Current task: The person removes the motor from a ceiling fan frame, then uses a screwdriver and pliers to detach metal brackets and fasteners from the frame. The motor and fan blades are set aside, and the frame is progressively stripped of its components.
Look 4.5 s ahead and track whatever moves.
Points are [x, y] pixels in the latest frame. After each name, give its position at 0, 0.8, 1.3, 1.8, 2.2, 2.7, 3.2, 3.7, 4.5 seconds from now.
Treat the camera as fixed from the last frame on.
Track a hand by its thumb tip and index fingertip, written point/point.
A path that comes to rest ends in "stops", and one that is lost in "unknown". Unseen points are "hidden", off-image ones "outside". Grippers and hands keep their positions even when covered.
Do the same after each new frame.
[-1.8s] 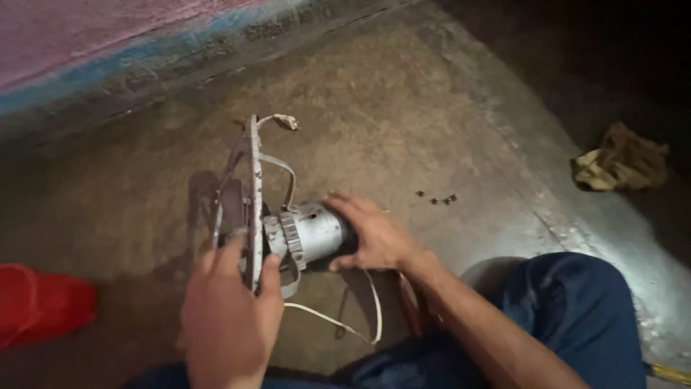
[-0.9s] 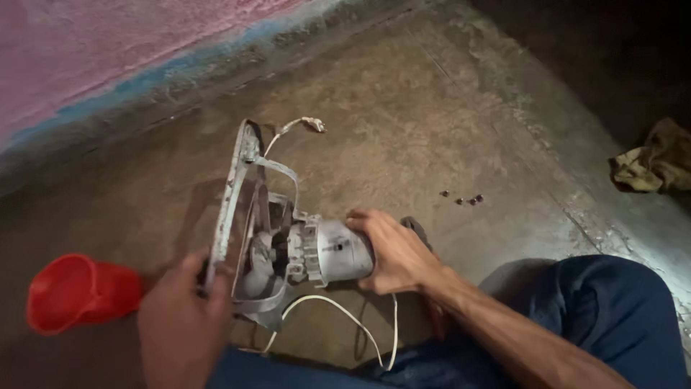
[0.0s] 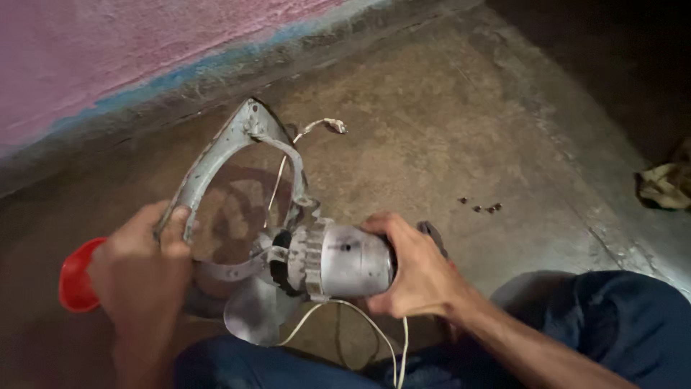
grey square metal fan frame: [234, 200] [243, 206] [254, 201] [276, 171] [224, 200] [210, 178] [216, 171] [240, 171] [347, 223]
silver fan motor with blades: [322, 263] [324, 281] [322, 297] [324, 332] [390, 241] [433, 124] [428, 110] [401, 113] [391, 100]
white power cord: [335, 301] [375, 330] [273, 195] [283, 183] [356, 319] [302, 265] [317, 261] [322, 264] [323, 250]
left hand: [181, 209]/[172, 202] [181, 206]/[172, 199] [188, 192]/[179, 184] [227, 150]/[217, 145] [156, 219]/[160, 217] [145, 216]/[157, 213] [148, 216]/[163, 212] [160, 207]/[178, 201] [258, 270]/[273, 264]
right hand: [371, 300]/[369, 226] [373, 312]/[365, 234] [394, 318]/[360, 275] [405, 374]/[367, 328] [451, 282]/[461, 197] [450, 145]/[464, 128] [439, 140]/[462, 108] [413, 150]/[417, 95] [487, 183]/[444, 187]

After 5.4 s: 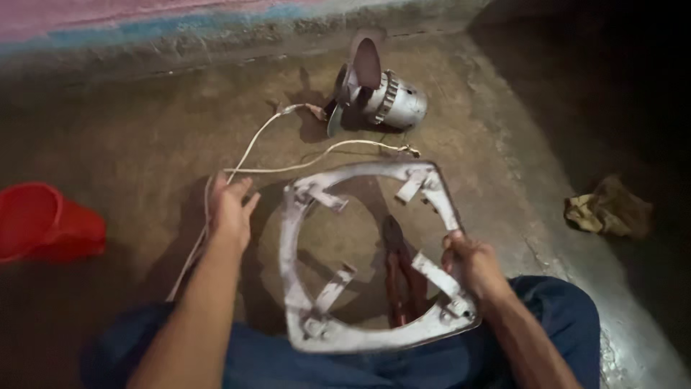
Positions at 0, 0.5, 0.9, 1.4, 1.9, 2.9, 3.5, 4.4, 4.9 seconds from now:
grey square metal fan frame: [376, 256] [311, 233] [304, 232] [318, 243] [323, 248] [327, 248] [314, 212] stops
yellow screwdriver: hidden hidden hidden hidden outside [578, 249] [367, 138] [377, 150] [371, 147]
white power cord: [238, 171] [237, 146] stops
left hand: [245, 183]/[225, 170] [242, 154]/[229, 145] [262, 167]/[251, 151] [274, 187]/[266, 195] [267, 192]/[266, 200] [287, 201]/[275, 196] [345, 179]/[340, 154] [341, 185]/[336, 192] [342, 183]/[335, 193]
right hand: [455, 234]/[445, 246] [381, 217]/[372, 230] [376, 228]/[377, 230] [392, 230]/[395, 227] [488, 206]/[490, 201] [608, 236]/[614, 229] [379, 146]/[382, 135] [386, 162]/[386, 155] [377, 155]/[381, 149]

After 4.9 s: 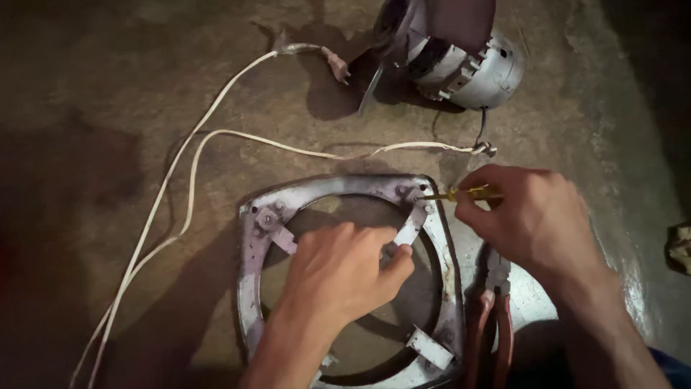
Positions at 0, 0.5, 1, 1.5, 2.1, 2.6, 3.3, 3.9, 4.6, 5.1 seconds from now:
grey square metal fan frame: [351, 283] [350, 280] [352, 280] [354, 280] [357, 287] [358, 321] outside outside outside outside
yellow screwdriver: [466, 194] [466, 190] [472, 189] [472, 189] [532, 202] [599, 339] outside stops
red-handled pliers: [492, 305] [492, 305] [492, 305] [492, 305] [492, 305] [492, 305] [484, 314] [494, 365] outside outside
left hand: [405, 249]/[384, 252] [403, 250]/[384, 250] [404, 250]/[387, 248] [402, 253]/[386, 252] [405, 258]/[385, 255] [412, 265]/[388, 241] outside outside outside outside
right hand: [463, 198]/[465, 183] [467, 196]/[471, 184] [470, 194]/[473, 183] [467, 195]/[473, 187] [536, 212]/[540, 205] [589, 314]/[597, 303] [488, 351]/[518, 359] outside unknown

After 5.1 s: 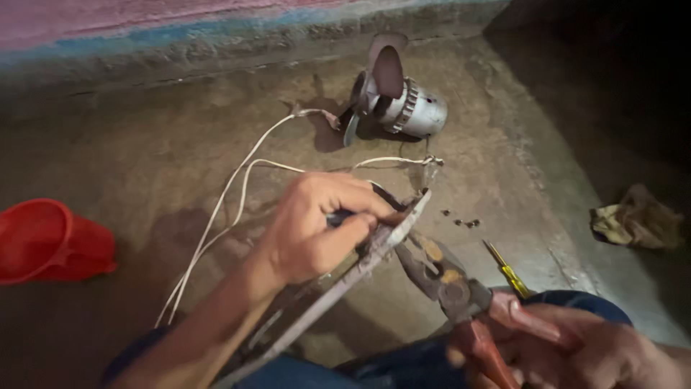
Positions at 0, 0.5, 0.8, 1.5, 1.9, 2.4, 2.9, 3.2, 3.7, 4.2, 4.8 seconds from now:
grey square metal fan frame: [329, 286] [345, 291] [345, 293] [343, 300] [336, 289] [339, 289] [303, 273] [288, 260] [283, 262] stops
red-handled pliers: [480, 308] [488, 336] [487, 345] [485, 331] [466, 301] [473, 276] [422, 274] [386, 275] [376, 309] stops
left hand: [363, 227]/[394, 218] [368, 239]/[386, 244] [364, 241]/[380, 249] [366, 240]/[375, 244] [359, 217]/[380, 222] [358, 211]/[380, 213] [318, 195]/[331, 201] [288, 184]/[301, 193] [279, 174]/[288, 190] [291, 171]/[302, 188] [284, 171]/[298, 182]
right hand: [543, 377]/[472, 349] [526, 342]/[494, 343] [519, 343]/[493, 345] [509, 341]/[496, 345] [496, 343]/[498, 328] [480, 301]/[526, 257] [438, 301]/[438, 268] [381, 294]/[392, 258] [331, 186]/[329, 192] [340, 200]/[349, 179] [336, 191]/[339, 175]

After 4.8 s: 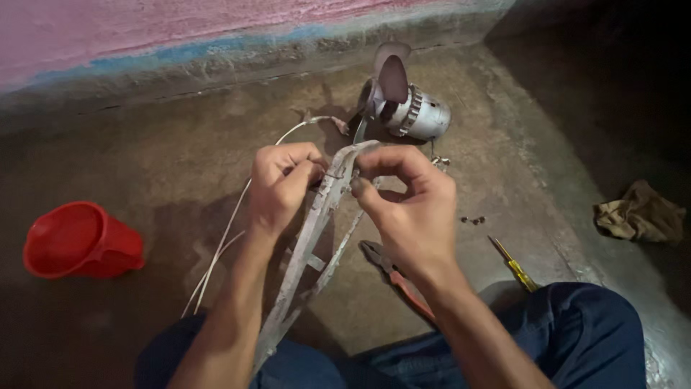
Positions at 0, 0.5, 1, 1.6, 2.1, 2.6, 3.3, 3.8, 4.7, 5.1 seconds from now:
left hand: [311, 167]/[324, 177] [311, 166]/[323, 175] [311, 164]/[320, 179] [331, 166]/[341, 162] [326, 168]/[337, 168] [327, 171]/[337, 172] [327, 170]/[338, 171] [327, 170]/[337, 171] [325, 163]/[342, 179] [336, 169]/[342, 183]
right hand: [359, 181]/[361, 167] [353, 182]/[359, 166] [354, 180]/[361, 164] [364, 175]/[362, 170] [358, 180]/[358, 173] [352, 187]/[351, 183] [352, 188]/[360, 170] [354, 185]/[356, 176] [350, 194]/[353, 176] [356, 188]/[355, 172]

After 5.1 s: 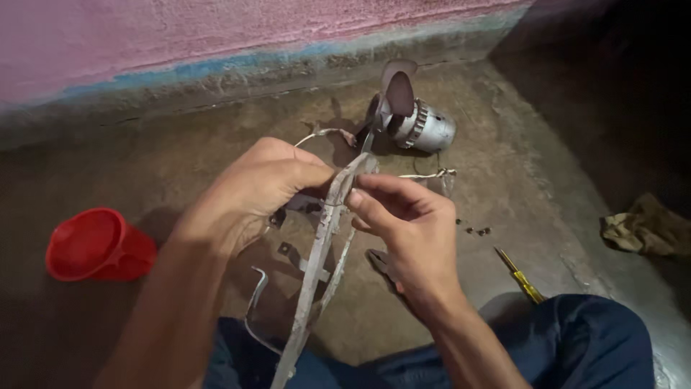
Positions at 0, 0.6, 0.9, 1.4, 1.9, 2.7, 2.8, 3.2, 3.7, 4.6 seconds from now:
grey square metal fan frame: [316, 265] [320, 268] [322, 267] [339, 261] [329, 253] [321, 231] stops
small dark bolt: hidden hidden hidden [354, 149] [378, 178] [391, 178] [391, 179] [393, 177] stops
left hand: [337, 179]/[343, 193] [337, 179]/[344, 191] [344, 182]/[348, 190] [342, 145]/[356, 139] [371, 179]/[378, 158] [380, 183]/[389, 162] [381, 182]/[390, 162] [383, 182]/[392, 161] [382, 184]/[393, 161] [388, 188]/[396, 165]
right hand: [356, 197]/[356, 182] [369, 198]/[370, 184] [356, 201]/[354, 189] [391, 172]/[374, 166] [396, 178]/[379, 170] [388, 191]/[393, 172] [390, 190]/[394, 172] [395, 186]/[395, 172] [402, 178]/[391, 181] [416, 167]/[397, 200]

